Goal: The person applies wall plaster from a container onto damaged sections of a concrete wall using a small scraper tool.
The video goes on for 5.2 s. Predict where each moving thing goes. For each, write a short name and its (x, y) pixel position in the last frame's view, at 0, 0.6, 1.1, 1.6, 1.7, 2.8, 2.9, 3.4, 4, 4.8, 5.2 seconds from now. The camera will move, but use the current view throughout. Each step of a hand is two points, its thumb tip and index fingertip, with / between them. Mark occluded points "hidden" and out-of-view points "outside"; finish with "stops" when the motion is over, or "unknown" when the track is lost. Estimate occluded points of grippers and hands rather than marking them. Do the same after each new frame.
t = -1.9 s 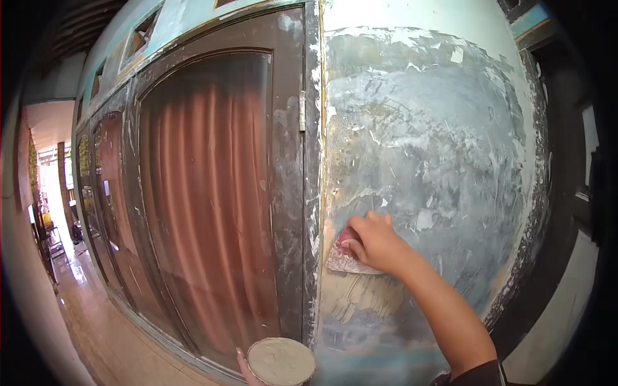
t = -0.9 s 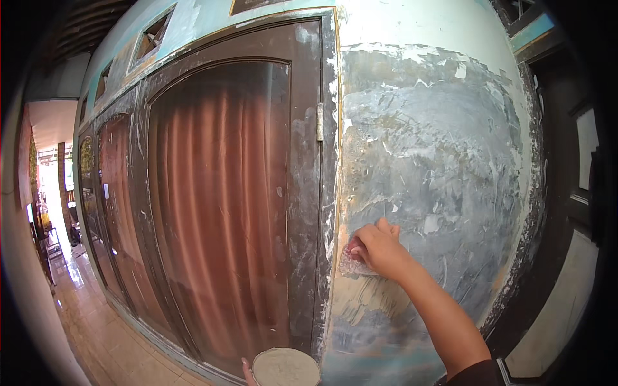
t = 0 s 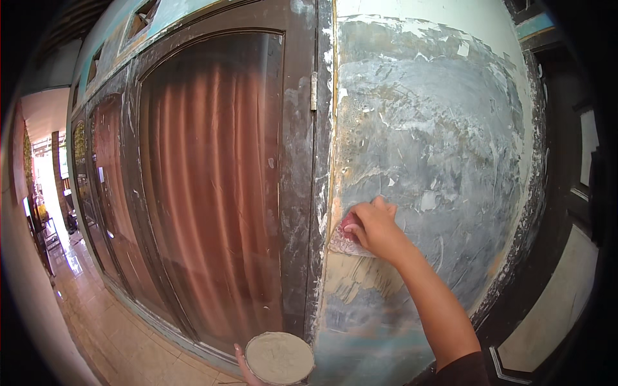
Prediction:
round container of plaster: (279, 358) (279, 357) (280, 359) (278, 359) (277, 359) (309, 345) (309, 346) (303, 346) (293, 344) (299, 344) (304, 344)
small red plastic scraper: (347, 237) (347, 235) (349, 236) (350, 228) (344, 242) (352, 307) (356, 307) (354, 318) (348, 323) (345, 329) (340, 329)
left hand: (236, 348)/(269, 336) (232, 344)/(269, 332) (233, 346)/(269, 333) (231, 347)/(268, 334) (229, 347)/(266, 334) (253, 325)/(310, 311) (253, 323)/(315, 310) (244, 324)/(296, 311) (236, 321)/(286, 308) (252, 320)/(296, 311) (258, 320)/(304, 311)
right hand: (348, 226)/(353, 217) (350, 226)/(356, 215) (352, 229)/(358, 220) (350, 221)/(355, 216) (348, 229)/(352, 225) (341, 290)/(345, 280) (346, 293)/(350, 282) (372, 312)/(358, 307) (358, 356)/(344, 346) stops

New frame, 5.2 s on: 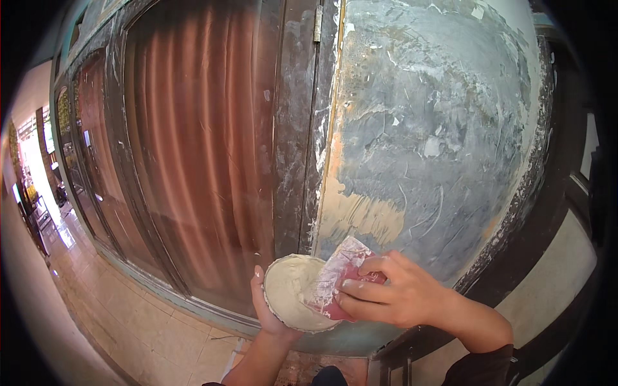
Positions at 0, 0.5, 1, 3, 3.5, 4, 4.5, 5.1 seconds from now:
round container of plaster: (300, 293) (304, 296) (285, 301) (279, 298) (277, 299) (276, 302) (291, 304) (317, 312)
small red plastic scraper: (342, 276) (371, 180) (363, 183) (364, 175) (353, 188) (363, 188) (347, 252) (358, 295)
left hand: (252, 268)/(301, 257) (249, 272)/(302, 259) (230, 278)/(278, 261) (226, 282)/(270, 263) (225, 284)/(269, 265) (223, 287)/(267, 269) (238, 286)/(282, 269) (276, 289)/(317, 281)
right hand: (358, 311)/(344, 298) (385, 186)/(383, 169) (367, 180)/(374, 169) (368, 173)/(376, 162) (359, 182)/(367, 170) (368, 186)/(376, 174) (341, 235)/(345, 229) (356, 280)/(359, 280)

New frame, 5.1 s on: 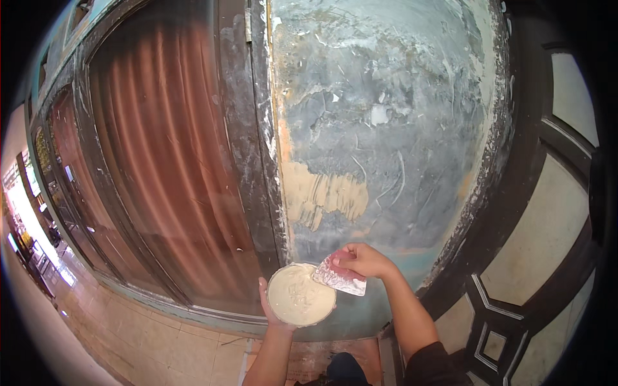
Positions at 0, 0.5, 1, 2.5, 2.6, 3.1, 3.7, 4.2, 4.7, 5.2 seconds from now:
round container of plaster: (301, 295) (313, 306) (337, 316) (341, 316) (342, 313) (341, 315) (340, 317) (344, 319) (351, 320) (349, 320)
small red plastic scraper: (339, 273) (356, 301) (375, 314) (393, 294) (395, 284) (381, 273) (387, 291) (394, 298) (394, 307) (388, 311)
left hand: (257, 279)/(295, 266) (274, 293)/(302, 280) (300, 305)/(327, 293) (299, 315)/(327, 296) (298, 312)/(327, 292) unknown
right hand: (334, 259)/(338, 259) (357, 283)/(351, 287) (377, 300)/(373, 305) (404, 310)/(394, 301) (402, 299)/(395, 287) (389, 288)/(381, 280) (387, 308)/(385, 297) (400, 316)/(391, 310) (403, 325)/(392, 322) (397, 331)/(385, 329)

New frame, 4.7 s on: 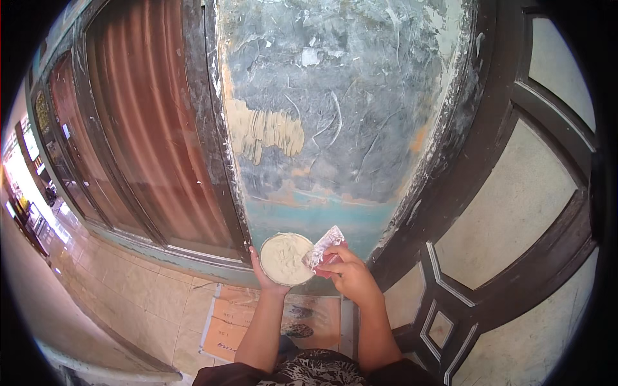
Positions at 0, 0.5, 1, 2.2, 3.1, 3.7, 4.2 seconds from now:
round container of plaster: (287, 260) (286, 259) (286, 260) (283, 253) (259, 231) (252, 230) (252, 233)
small red plastic scraper: (324, 251) (318, 254) (314, 253) (309, 239) (286, 180) (284, 169) (284, 169)
left hand: (248, 248)/(280, 235) (247, 247)/(279, 235) (250, 248)/(281, 237) (246, 243)/(275, 230) (224, 225)/(251, 210) (218, 225)/(246, 210) (220, 227)/(247, 213)
right hand: (333, 274)/(320, 266) (326, 279)/(312, 272) (321, 278)/(306, 269) (315, 261)/(303, 253) (293, 173)/(299, 172) (289, 164)/(298, 163) (287, 163)/(296, 162)

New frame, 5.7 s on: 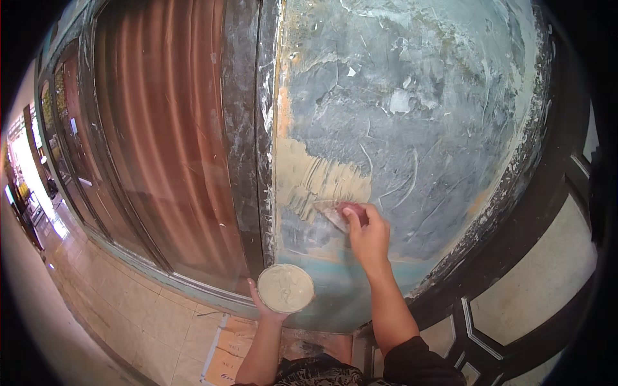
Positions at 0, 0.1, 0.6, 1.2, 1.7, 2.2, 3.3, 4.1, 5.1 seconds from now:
round container of plaster: (286, 289) (288, 288) (291, 284) (294, 288) (298, 292) (297, 294) (291, 286) stops
small red plastic scraper: (337, 214) (334, 230) (319, 260) (317, 262) (317, 263) (321, 263) (337, 220) (342, 214) (342, 211)
right hand: (347, 213)/(353, 211) (342, 227)/(346, 225) (330, 275)/(321, 266) (325, 281)/(316, 273) (325, 282)/(317, 274) (332, 281)/(324, 271) (345, 218)/(352, 217) (349, 210)/(356, 210) (349, 207)/(357, 206)

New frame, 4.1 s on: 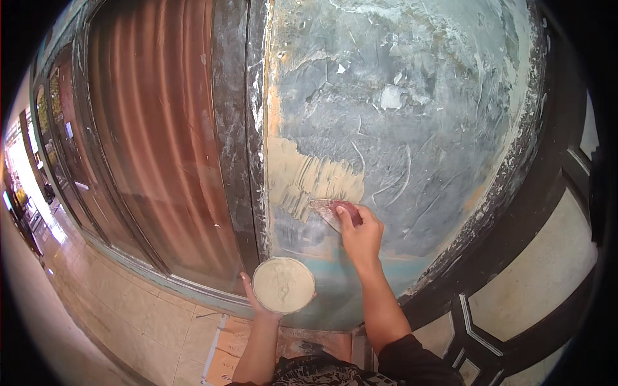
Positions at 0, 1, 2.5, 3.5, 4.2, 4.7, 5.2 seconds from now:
small red plastic scraper: (333, 213) (333, 210) (325, 212) (336, 217) (335, 215) (334, 210) (336, 201)
left hand: (240, 274)/(276, 258) (236, 276)/(271, 260) (233, 278)/(267, 261) (233, 279)/(270, 263) (232, 279)/(266, 263) stops
right hand: (340, 209)/(347, 209) (340, 206)/(348, 204) (331, 205)/(341, 204) (343, 209)/(352, 210) (342, 206)/(350, 204) (338, 202)/(349, 203) (339, 196)/(348, 195)

